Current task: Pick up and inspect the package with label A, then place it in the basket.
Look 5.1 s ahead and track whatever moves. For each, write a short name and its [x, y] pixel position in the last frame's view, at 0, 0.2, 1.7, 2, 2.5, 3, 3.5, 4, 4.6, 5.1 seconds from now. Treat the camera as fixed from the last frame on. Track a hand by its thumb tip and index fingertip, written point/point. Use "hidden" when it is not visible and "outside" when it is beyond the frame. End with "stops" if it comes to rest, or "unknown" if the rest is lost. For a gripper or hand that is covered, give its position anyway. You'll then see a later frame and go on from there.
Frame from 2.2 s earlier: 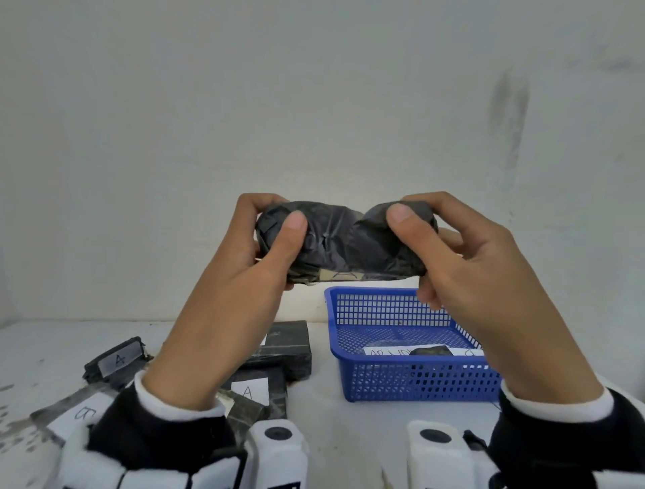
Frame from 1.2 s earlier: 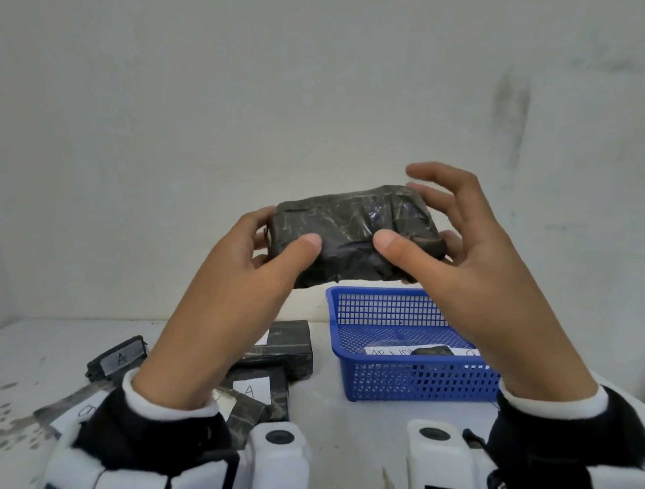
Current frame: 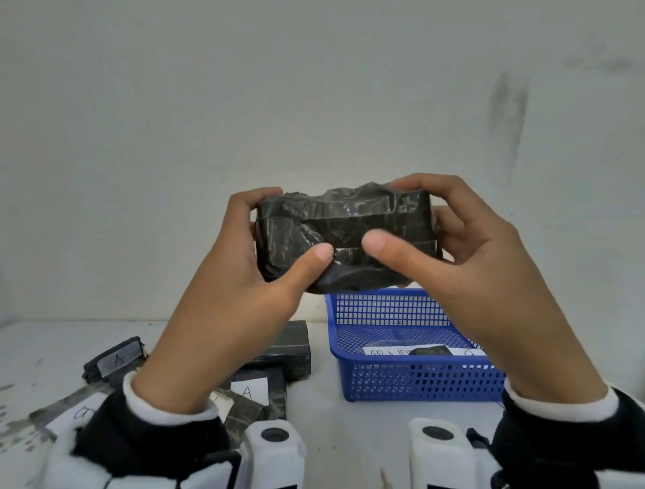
black wrapped package with yellow A label: [346, 236] [344, 239] [348, 236] [350, 237] [351, 240] [340, 220] [340, 247] [348, 231] [359, 243] [338, 259]
left hand: [346, 240]/[297, 183] [330, 235]/[286, 175] [295, 194]/[318, 216] [317, 224]/[317, 221] [297, 178]/[325, 232] [318, 255]/[295, 181] [328, 224]/[301, 170] [338, 239]/[299, 155] [339, 213]/[290, 182] [345, 248]/[310, 198]
right hand: [373, 244]/[383, 196] [358, 264]/[381, 200] [391, 204]/[383, 208] [379, 216]/[379, 210] [371, 225]/[380, 217] [389, 207]/[392, 170] [397, 213]/[389, 214] [362, 247]/[390, 187] [373, 224]/[396, 229] [381, 238]/[351, 211]

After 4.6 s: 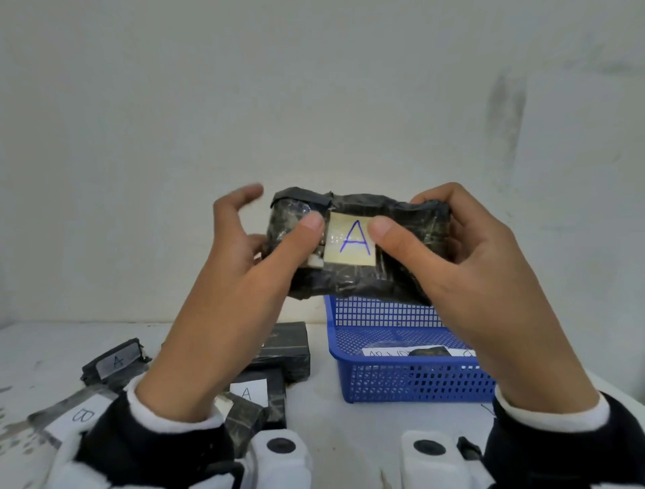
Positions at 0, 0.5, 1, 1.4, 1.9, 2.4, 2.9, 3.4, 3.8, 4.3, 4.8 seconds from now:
black wrapped package with yellow A label: [358, 245] [337, 261] [354, 281] [345, 273] [347, 262] [353, 248] [344, 240] [350, 241] [348, 254] [342, 275] [349, 284]
left hand: [339, 215]/[290, 184] [344, 249]/[309, 200] [361, 275]/[328, 213] [337, 241]/[344, 214] [343, 229]/[350, 217] [338, 228]/[347, 209] [360, 240]/[324, 230] [356, 247]/[321, 206] [347, 251]/[343, 226] [339, 229]/[341, 224] [329, 220]/[336, 228]
right hand: [372, 225]/[395, 230] [380, 240]/[350, 213] [380, 236]/[360, 195] [372, 243]/[367, 200] [378, 247]/[364, 218] [367, 234]/[346, 213] [367, 239]/[351, 203] [364, 264]/[387, 165] [353, 250]/[372, 173] [367, 246]/[350, 207] [380, 229]/[362, 224]

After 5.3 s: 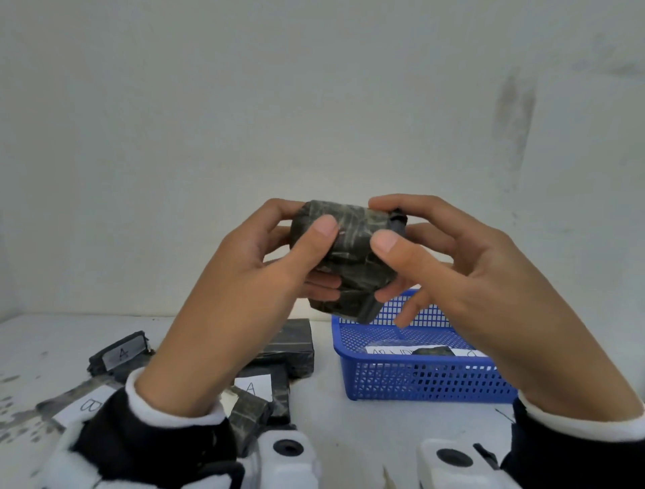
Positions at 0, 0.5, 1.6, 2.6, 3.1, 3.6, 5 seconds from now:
black wrapped package with yellow A label: [350, 258] [357, 260] [352, 274] [354, 259] [327, 255] [323, 225] [457, 321]
left hand: [353, 222]/[339, 224] [350, 197]/[340, 240] [345, 235]/[336, 223] [354, 217]/[351, 234] [327, 225]/[302, 210] [328, 230]/[290, 188] [359, 324]/[337, 315]
right hand: [387, 251]/[363, 212] [365, 254]/[360, 229] [368, 237]/[368, 191] [373, 235]/[358, 231] [409, 216]/[385, 183] [382, 255]/[375, 190] [469, 312]/[477, 299]

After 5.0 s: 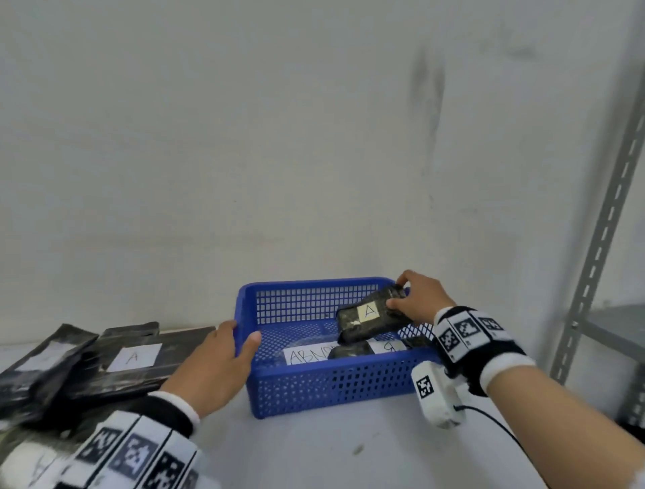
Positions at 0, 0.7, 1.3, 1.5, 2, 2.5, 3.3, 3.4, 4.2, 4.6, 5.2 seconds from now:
black wrapped package with yellow A label: [373, 315] [374, 340] [253, 425] stops
long taped package with white A label: [35, 464] [35, 464] outside outside [82, 381] [126, 275] [145, 253] [138, 252] [101, 248] [96, 253] [100, 263]
left hand: [261, 333]/[240, 322] [258, 348]/[239, 331] outside/[127, 428] outside/[114, 459] [172, 421]/[169, 320] [13, 250]/[37, 208] [98, 261]/[98, 244] [89, 263]/[93, 237] [38, 218]/[50, 215] outside/[13, 238] [74, 228]/[48, 226]
right hand: [387, 302]/[395, 287] [396, 316]/[393, 315] [278, 342]/[268, 340] [231, 378]/[221, 377] [160, 355]/[161, 336] [237, 249]/[222, 219] [217, 254]/[243, 195] [210, 258]/[241, 193] [140, 230]/[220, 190] [171, 219]/[204, 211] [142, 227]/[236, 208]

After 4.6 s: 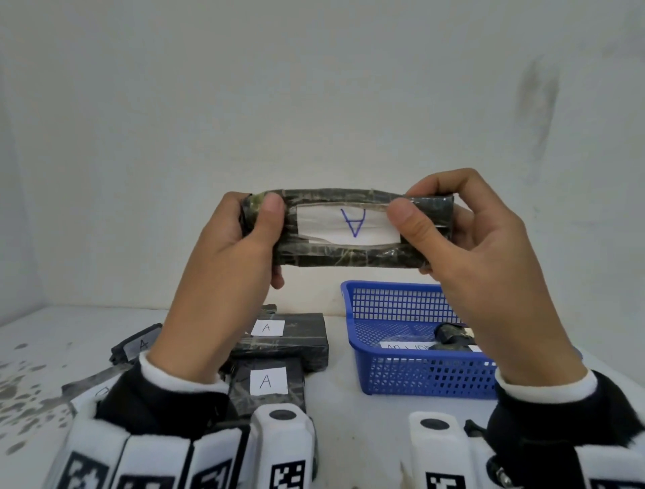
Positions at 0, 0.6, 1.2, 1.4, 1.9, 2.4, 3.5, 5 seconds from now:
long taped package with white A label: [349, 228] [373, 230] [361, 224] [353, 220] [360, 221] [365, 223] [349, 221] [361, 221]
left hand: [274, 186]/[282, 219] [355, 210]/[310, 212] [297, 185]/[292, 216] [288, 188]/[291, 211] [285, 180]/[299, 203] [333, 177]/[312, 216] [319, 221]/[287, 182] [328, 193]/[301, 198]
right hand: [398, 208]/[408, 205] [399, 210]/[432, 203] [402, 220]/[424, 187] [407, 219]/[422, 162] [424, 191]/[414, 199] [407, 201]/[411, 206] [404, 211]/[418, 159] [371, 236]/[423, 178]

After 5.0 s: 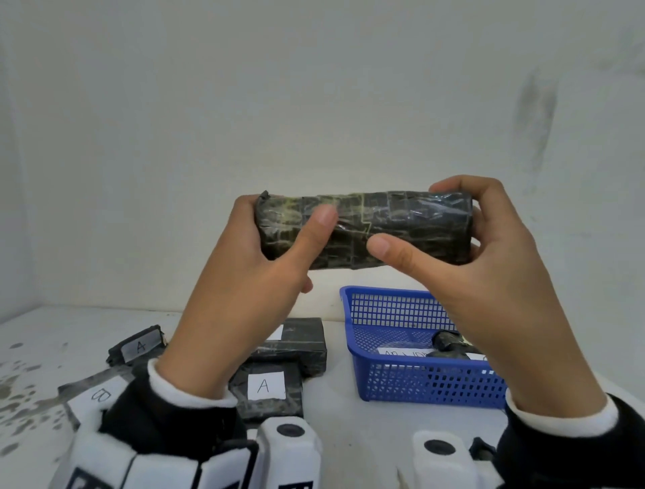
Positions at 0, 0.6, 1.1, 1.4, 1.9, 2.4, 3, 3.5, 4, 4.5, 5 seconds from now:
long taped package with white A label: [364, 229] [371, 234] [370, 221] [368, 222] [365, 226] [369, 231] [364, 216] [362, 229] [348, 228] [363, 236] [363, 218]
left hand: [335, 201]/[306, 204] [309, 196]/[309, 216] [332, 205]/[307, 200] [326, 196]/[315, 212] [301, 186]/[307, 213] [338, 200]/[303, 184] [358, 227]/[298, 185] [329, 229]/[303, 210] [295, 195]/[299, 212] [336, 201]/[305, 210] [325, 204]/[300, 198]
right hand: [375, 243]/[426, 188] [424, 200]/[439, 207] [415, 212]/[436, 174] [442, 197]/[416, 190] [438, 201]/[411, 196] [407, 215]/[412, 200] [396, 218]/[434, 152] [388, 227]/[425, 180] [422, 207]/[400, 201] [399, 211]/[417, 222] [426, 212]/[435, 141]

